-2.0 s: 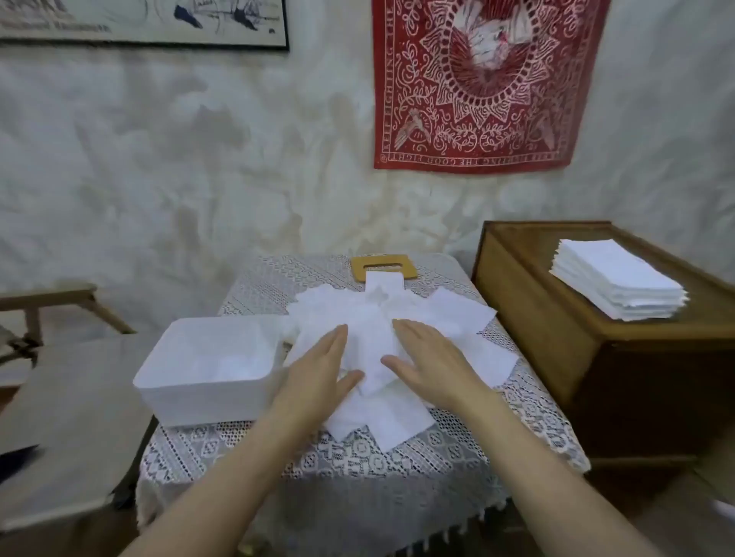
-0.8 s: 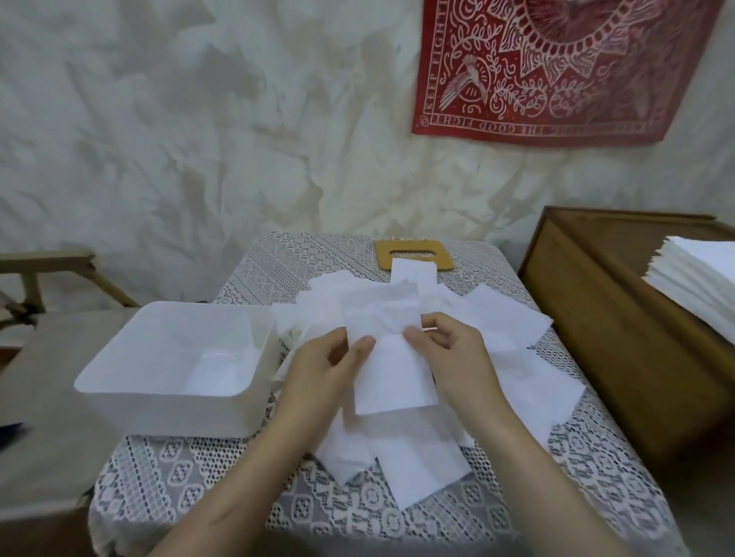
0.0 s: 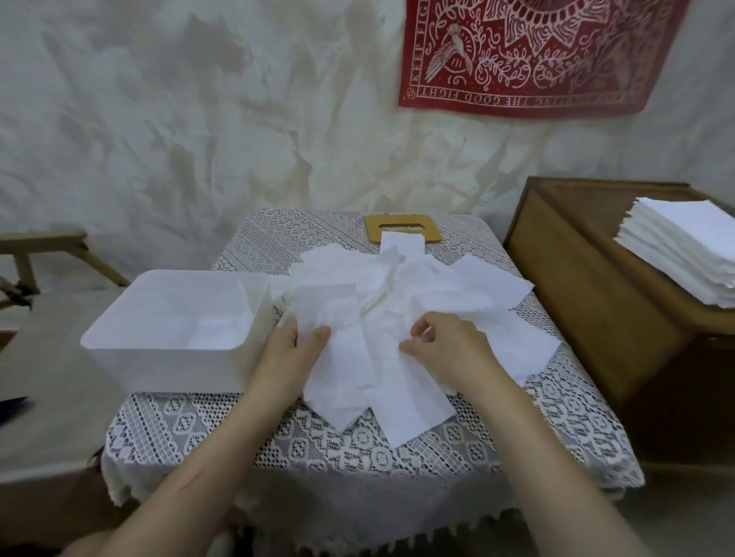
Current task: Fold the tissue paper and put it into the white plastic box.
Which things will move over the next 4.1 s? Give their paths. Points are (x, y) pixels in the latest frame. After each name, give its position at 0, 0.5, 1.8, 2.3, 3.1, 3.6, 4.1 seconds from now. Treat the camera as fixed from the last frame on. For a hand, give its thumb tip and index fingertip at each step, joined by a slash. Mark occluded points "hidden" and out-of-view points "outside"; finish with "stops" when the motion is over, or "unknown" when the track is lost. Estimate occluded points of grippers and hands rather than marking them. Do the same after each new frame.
white folded tissue stack: (333, 339) (336, 333) (340, 325) (336, 320) (336, 329) (346, 324) (338, 340)
white tissue sheet: (402, 385) (405, 383) (428, 348) (424, 307) (421, 320) (413, 303) (373, 324)
left hand: (323, 323)/(328, 322) (330, 316)/(327, 337) (333, 306)/(340, 318) (328, 303)/(338, 306) (327, 310)/(338, 313) (339, 301)/(358, 310) (329, 295)/(357, 308)
right hand: (401, 341)/(413, 338) (400, 340)/(403, 310) (420, 317)/(441, 327) (436, 281)/(434, 295) (437, 292)/(466, 318) (423, 273)/(429, 278) (376, 295)/(388, 306)

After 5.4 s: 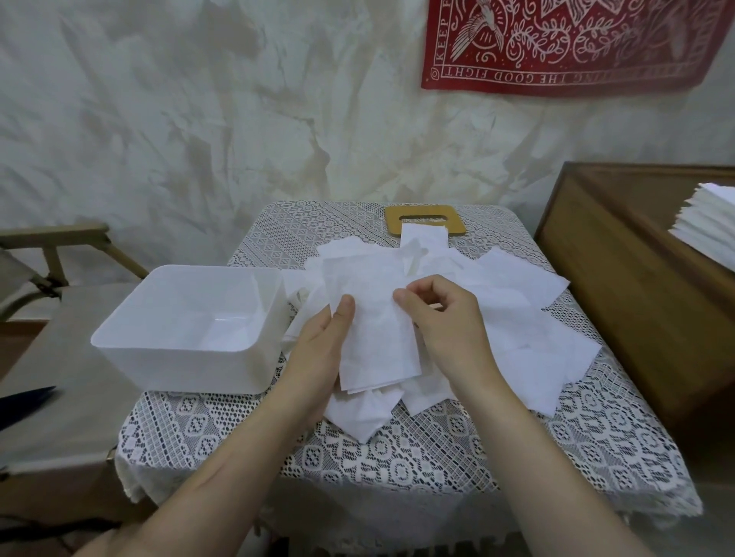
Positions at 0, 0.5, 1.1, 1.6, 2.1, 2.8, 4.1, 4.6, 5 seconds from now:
white folded tissue stack: (372, 323) (369, 327) (358, 332) (353, 325) (365, 331) (367, 326) (347, 328) stops
white tissue sheet: hidden hidden (436, 334) (446, 295) (379, 328) hidden hidden hidden hidden
white tissue sheet: hidden hidden hidden hidden hidden hidden (418, 281) (442, 341) (439, 337)
left hand: (349, 298)/(374, 304) (352, 304)/(368, 304) (349, 315)/(357, 315) (335, 301)/(347, 296) (332, 281)/(354, 296) (350, 305)/(364, 303) (337, 315)/(344, 310) (345, 312)/(352, 305) (344, 312)/(351, 299)
right hand: (395, 289)/(403, 300) (393, 304)/(399, 304) (442, 306)/(455, 310) (470, 272)/(467, 269) (399, 303)/(398, 302) (385, 310)/(395, 310) (427, 276)/(428, 271) (460, 335)/(462, 323) (445, 332)/(445, 333)

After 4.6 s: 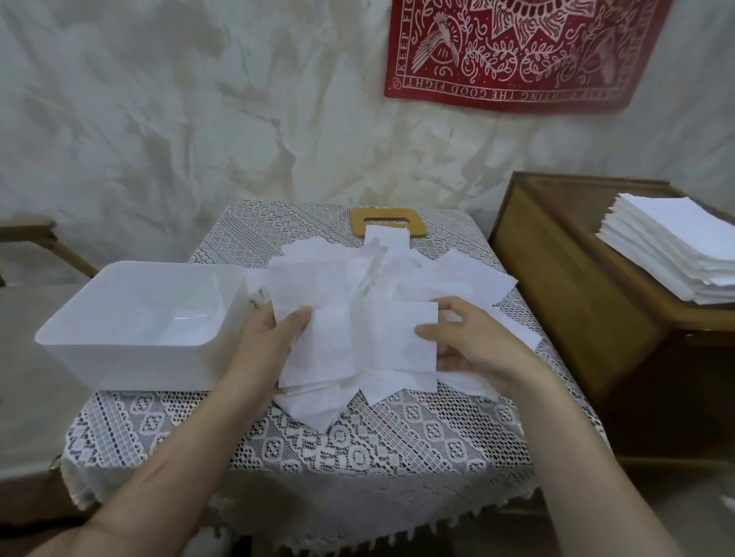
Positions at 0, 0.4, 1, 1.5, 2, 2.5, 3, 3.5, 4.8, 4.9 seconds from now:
white folded tissue stack: (314, 323) (314, 323) (313, 321) (320, 321) (311, 329) (333, 325) (333, 326) (327, 326) (320, 324) (320, 323)
white tissue sheet: (400, 334) (397, 331) (399, 306) (408, 341) (353, 321) hidden hidden hidden hidden hidden
left hand: (306, 307)/(314, 301) (306, 308)/(313, 296) (303, 304)/(313, 294) (303, 305)/(316, 296) (308, 299)/(327, 300) (308, 295)/(329, 298) (313, 304)/(327, 301) (320, 316)/(323, 314) (310, 314)/(317, 310) (309, 314)/(315, 309)
right hand: (416, 328)/(418, 317) (402, 326)/(402, 327) (402, 282)/(412, 290) (415, 320)/(429, 323) (367, 303)/(373, 310) (356, 306)/(355, 314) (348, 308)/(355, 309) (365, 315)/(364, 327) (422, 282)/(420, 275) (422, 284)/(418, 275)

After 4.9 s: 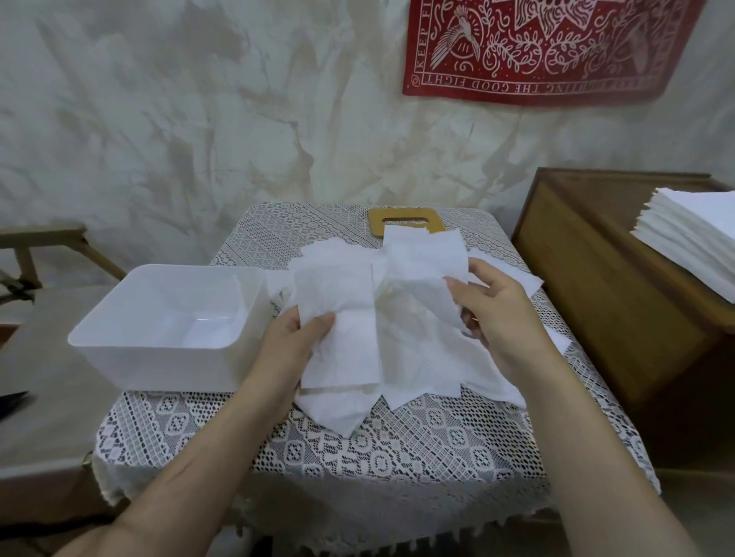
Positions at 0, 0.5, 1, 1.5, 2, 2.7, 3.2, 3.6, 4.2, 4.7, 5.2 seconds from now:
white folded tissue stack: (340, 325) (340, 325) (335, 332) (358, 327) (351, 327) (353, 328) (340, 327) (340, 328) (330, 327) stops
white tissue sheet: (428, 276) (436, 320) (381, 314) (367, 326) hidden hidden hidden hidden hidden hidden hidden
white tissue sheet: hidden hidden hidden hidden hidden hidden hidden hidden (405, 313) (417, 321) (441, 305)
left hand: (330, 316)/(335, 311) (326, 311)/(336, 306) (330, 297)/(342, 295) (325, 297)/(355, 299) (334, 309)/(345, 300) (359, 322)/(351, 309) (331, 317)/(338, 309) (330, 319)/(337, 311) (319, 318)/(326, 311) stops
right hand: (444, 286)/(441, 276) (443, 307)/(464, 324) (403, 297)/(400, 304) (386, 303)/(384, 312) (373, 302)/(382, 299) (365, 323)/(385, 346) (409, 335)/(407, 334) (403, 343)/(400, 314) (388, 318)/(386, 324) (433, 319)/(446, 296) (467, 268)/(464, 277)

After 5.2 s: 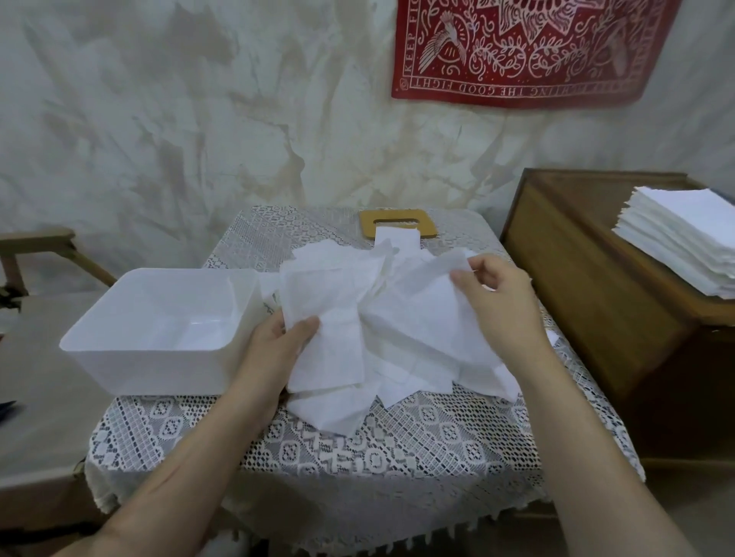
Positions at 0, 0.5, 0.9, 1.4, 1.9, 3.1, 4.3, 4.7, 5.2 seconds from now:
white folded tissue stack: (323, 330) (323, 332) (325, 332) (330, 332) (329, 331) (342, 331) stops
white tissue sheet: (431, 304) (484, 321) (466, 320) (423, 321) (421, 316) (359, 324) hidden hidden hidden
left hand: (314, 319)/(321, 312) (316, 323)/(323, 314) (318, 323)/(323, 312) (319, 322)/(324, 312) (319, 322)/(326, 311) (316, 302)/(331, 301) (338, 317)/(344, 313) (334, 320)/(337, 319) (330, 315)/(338, 314)
right hand: (455, 268)/(452, 277) (512, 290)/(512, 302) (481, 294)/(520, 307) (454, 292)/(459, 311) (431, 297)/(438, 308) (382, 303)/(389, 317) (362, 320)/(375, 339) (382, 315)/(376, 335) (444, 316)/(449, 297)

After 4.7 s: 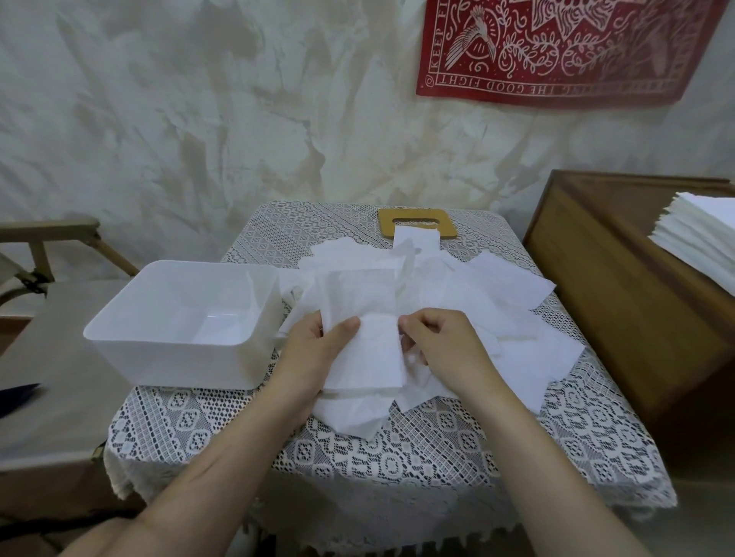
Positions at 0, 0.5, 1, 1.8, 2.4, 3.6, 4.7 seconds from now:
white tissue sheet: hidden (440, 324) (438, 320) (441, 334) (440, 295) hidden hidden
left hand: (354, 318)/(356, 317) (349, 314)/(357, 313) (346, 312)/(354, 310) (339, 311)/(342, 299) (340, 303)/(351, 294) (349, 307)/(363, 299) (355, 321)/(362, 315)
right hand: (402, 316)/(396, 335) (466, 319)/(471, 299) (452, 301)/(446, 302) (448, 302)/(451, 305) (461, 275)/(461, 274) (391, 306)/(401, 299) (466, 315)/(483, 308)

